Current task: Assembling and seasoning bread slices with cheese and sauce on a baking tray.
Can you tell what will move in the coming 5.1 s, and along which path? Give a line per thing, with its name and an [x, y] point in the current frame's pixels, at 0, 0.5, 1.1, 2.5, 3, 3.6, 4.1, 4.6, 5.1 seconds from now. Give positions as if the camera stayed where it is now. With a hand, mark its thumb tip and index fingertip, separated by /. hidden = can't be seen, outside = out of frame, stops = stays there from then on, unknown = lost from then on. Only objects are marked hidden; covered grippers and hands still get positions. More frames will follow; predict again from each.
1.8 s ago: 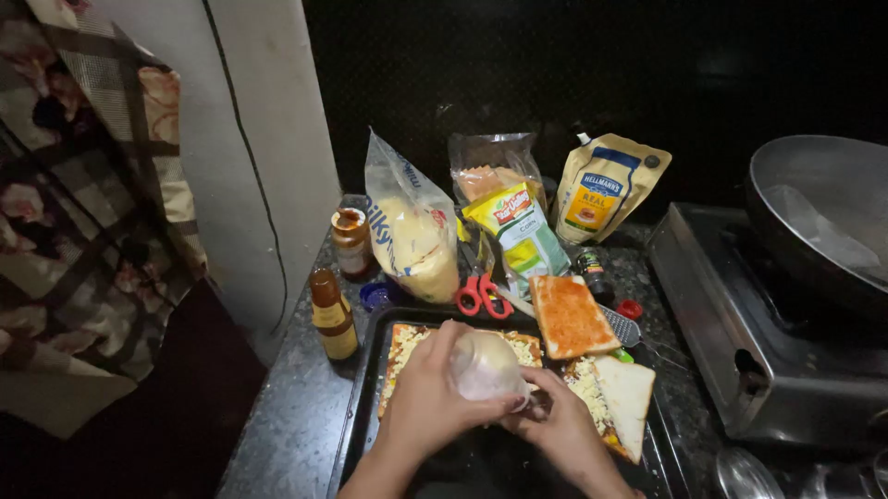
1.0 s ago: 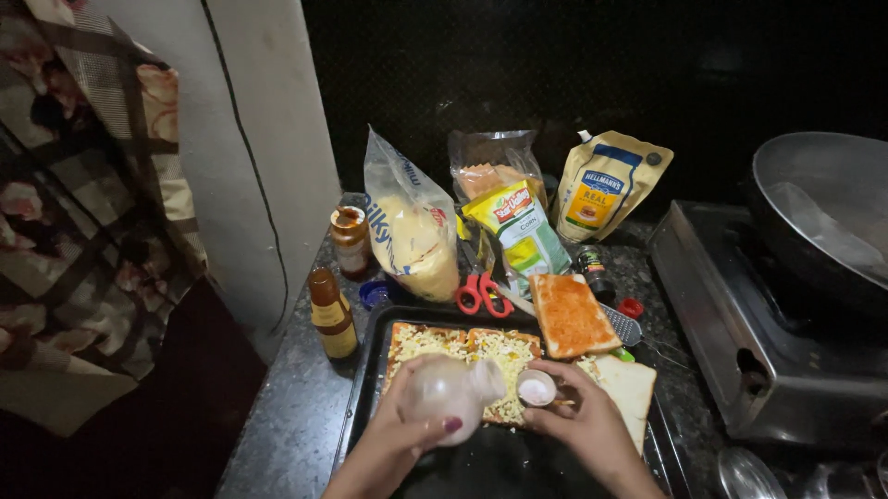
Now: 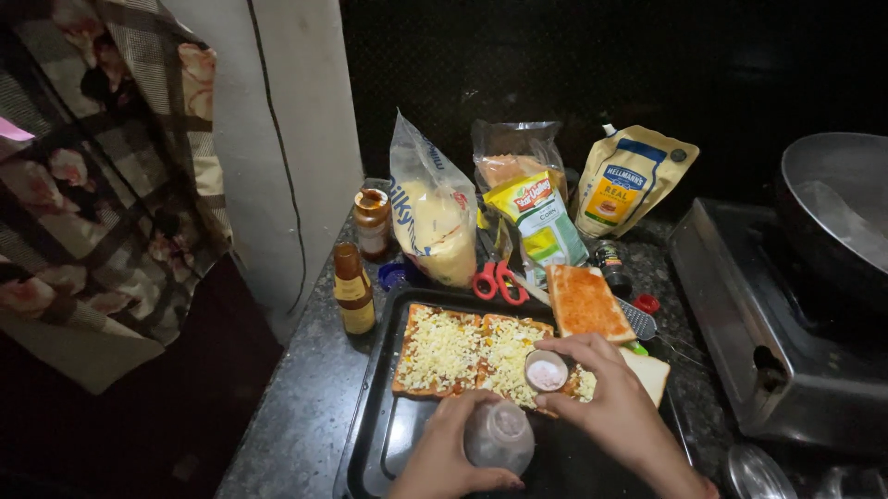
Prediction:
small metal shaker cap: [547, 371] [513, 363] [486, 348] [370, 334] [370, 334] [378, 332] [437, 326] [427, 314] [428, 319]
left hand: [518, 486]/[495, 399] [464, 358]/[491, 352] [458, 340]/[495, 337] [342, 333]/[374, 331] [343, 333]/[375, 331] [351, 329]/[382, 330] [413, 317]/[445, 320] [401, 310]/[429, 311] [402, 316]/[434, 320]
right hand: [541, 406]/[540, 341] [507, 400]/[513, 335] [487, 357]/[494, 337] [422, 298]/[432, 288] [444, 317]/[451, 304] [423, 309]/[428, 298] [431, 331]/[439, 315] [510, 322]/[520, 313] [536, 312]/[537, 300]

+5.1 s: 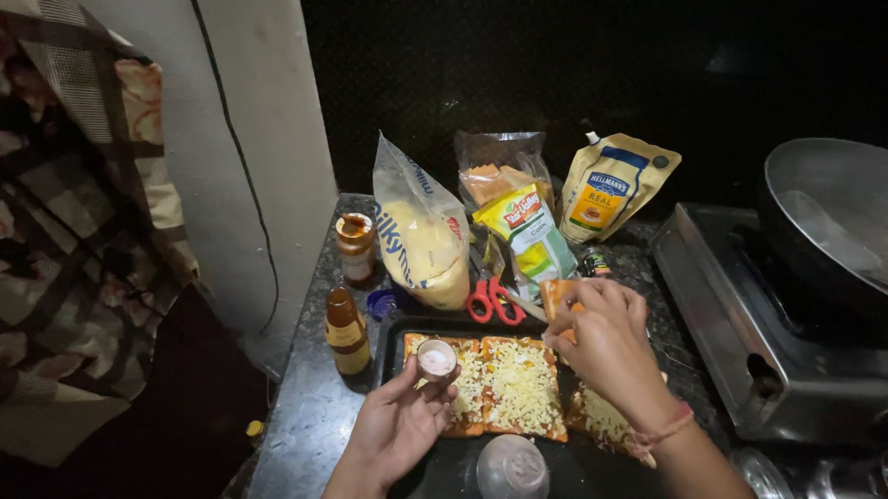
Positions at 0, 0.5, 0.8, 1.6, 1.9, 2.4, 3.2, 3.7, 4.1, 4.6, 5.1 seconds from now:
clear glass salt shaker: [512, 469] [512, 469] [512, 469] [512, 469] [512, 469] [512, 469] [512, 469] [512, 469] [509, 467] [527, 452] [597, 284]
small metal shaker cap: [436, 360] [446, 361] [469, 359] [576, 354] [519, 335] [511, 341] [533, 373] [573, 408] [557, 457] [571, 434] [647, 256]
left hand: [408, 361]/[441, 361] [417, 359]/[449, 356] [441, 359]/[472, 356] [548, 342]/[584, 357] [494, 328]/[527, 335] [486, 333]/[518, 338] [505, 361]/[539, 370] [509, 458]/[519, 414] outside/[520, 437] outside/[532, 405] [602, 332]/[603, 234]
right hand: [551, 348]/[551, 335] [562, 351]/[569, 339] [583, 337]/[586, 325] [634, 367]/[639, 355] [649, 392]/[655, 380] [654, 396]/[653, 384] [569, 415]/[578, 338] [578, 440]/[566, 374] [568, 490]/[534, 435] [572, 471]/[535, 417] [653, 292]/[616, 241]

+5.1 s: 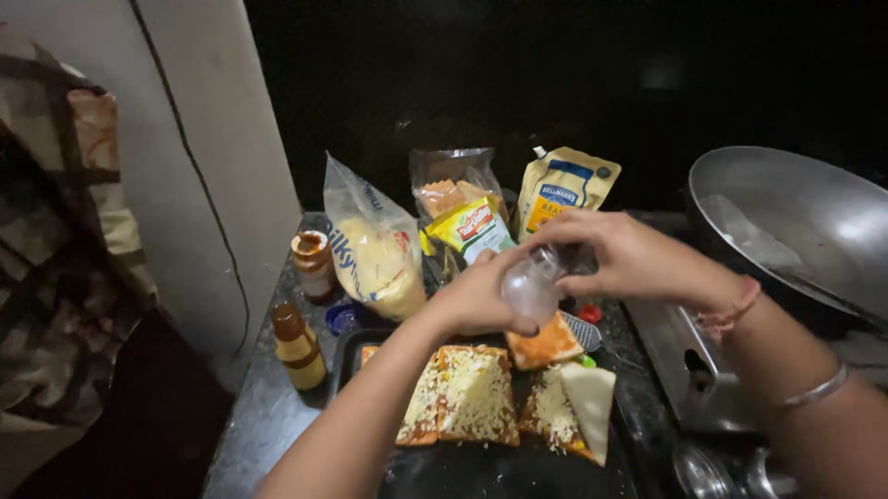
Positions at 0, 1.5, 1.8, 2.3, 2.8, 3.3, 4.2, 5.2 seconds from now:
clear glass salt shaker: [530, 288] [599, 264] [584, 276] stops
small metal shaker cap: [554, 259] hidden hidden [597, 258] stops
spice jar with black cap: [555, 278] [555, 278] [555, 278] [548, 270] [546, 294] [521, 347] [478, 359] [445, 376]
left hand: [529, 334]/[531, 241] [537, 217]/[538, 203] [537, 202]/[547, 207] [525, 216]/[529, 220] [538, 312]/[538, 263] [515, 365]/[519, 322] [462, 378]/[463, 333] [419, 387]/[430, 345]
right hand: [562, 293]/[527, 247] [605, 235]/[601, 230] [593, 248]/[590, 245] [546, 280]/[567, 263] [543, 303]/[561, 266] [533, 346]/[542, 321] [490, 372]/[502, 358] [428, 396]/[446, 348]

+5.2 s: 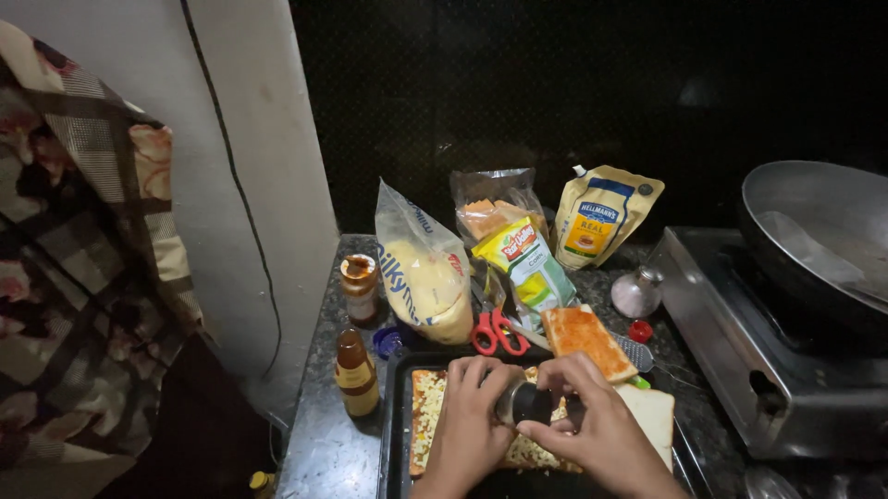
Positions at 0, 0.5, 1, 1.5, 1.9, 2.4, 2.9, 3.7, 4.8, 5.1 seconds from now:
spice jar with black cap: [522, 403] [513, 397] [527, 393] [517, 322] [491, 342] [470, 347] [467, 344] [497, 359] [517, 323] [552, 360]
left hand: [507, 418]/[518, 373] [507, 420]/[510, 374] [520, 416]/[521, 365] [415, 380]/[426, 343] [410, 391]/[423, 358] [411, 392]/[423, 362] [409, 392]/[422, 362] [411, 396]/[423, 364] [415, 395]/[428, 363] [425, 396]/[437, 361]
right hand: [522, 428]/[535, 376] [514, 416]/[547, 398] [545, 398]/[509, 376] [489, 356]/[534, 289] [471, 381]/[506, 307] [461, 388]/[461, 316] [463, 391]/[460, 319] [487, 407]/[490, 335] [490, 354]/[533, 291] [542, 402]/[543, 334]

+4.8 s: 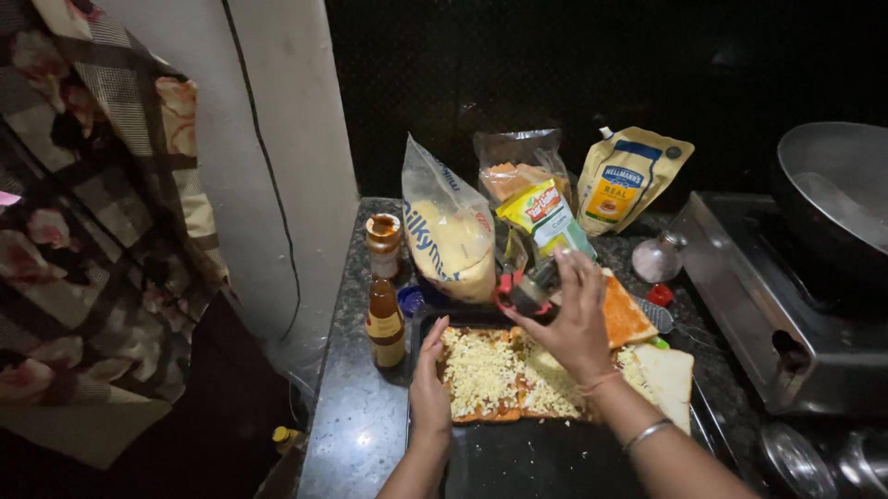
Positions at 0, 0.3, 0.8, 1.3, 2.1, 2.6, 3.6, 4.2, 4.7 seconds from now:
spice jar with black cap: [540, 283] [572, 320] [592, 301] [588, 333] [603, 323] [609, 330] [581, 303] [608, 328] [639, 323]
left hand: [435, 352]/[448, 323] [446, 353]/[457, 320] [458, 350]/[470, 320] [467, 351]/[478, 319] [484, 346]/[496, 314] [494, 342]/[507, 311] [505, 341]/[516, 308] [508, 343]/[518, 311] [523, 347]/[533, 313]
right hand: [510, 313]/[558, 250] [560, 361]/[566, 293] [559, 340]/[601, 277] [575, 376]/[585, 301] [589, 367]/[608, 293] [598, 377]/[604, 301] [567, 351]/[580, 277] [596, 375]/[603, 299] [598, 356]/[650, 285]

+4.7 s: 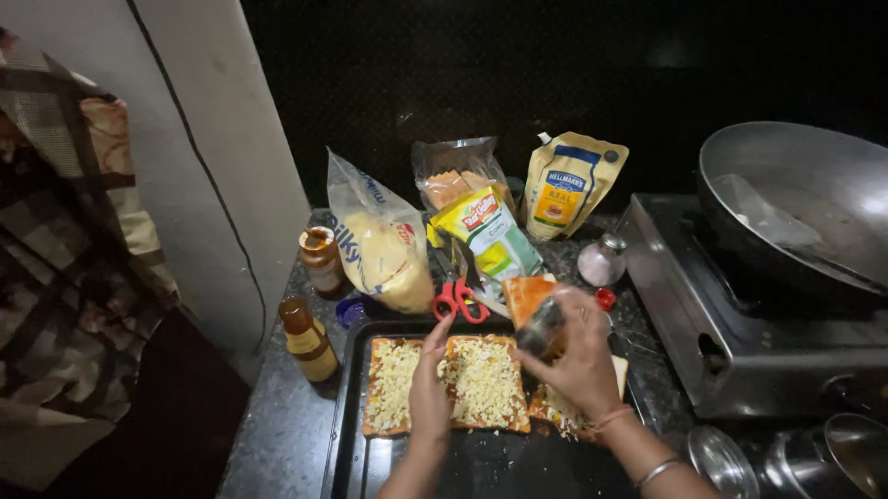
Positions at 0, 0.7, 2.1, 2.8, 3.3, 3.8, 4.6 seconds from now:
spice jar with black cap: [547, 324] [606, 344] [620, 344] [602, 341] [576, 264] [596, 201] [550, 230]
left hand: [438, 353]/[452, 319] [448, 350]/[462, 318] [457, 348]/[470, 315] [459, 333]/[473, 300] [575, 301]/[558, 234] [521, 169]/[514, 151] [482, 122]/[494, 141]
right hand: [511, 359]/[555, 287] [578, 381]/[604, 316] [591, 382]/[633, 314] [589, 388]/[598, 309] [601, 235]/[565, 249] [598, 160]/[582, 178] [542, 204]/[540, 206]

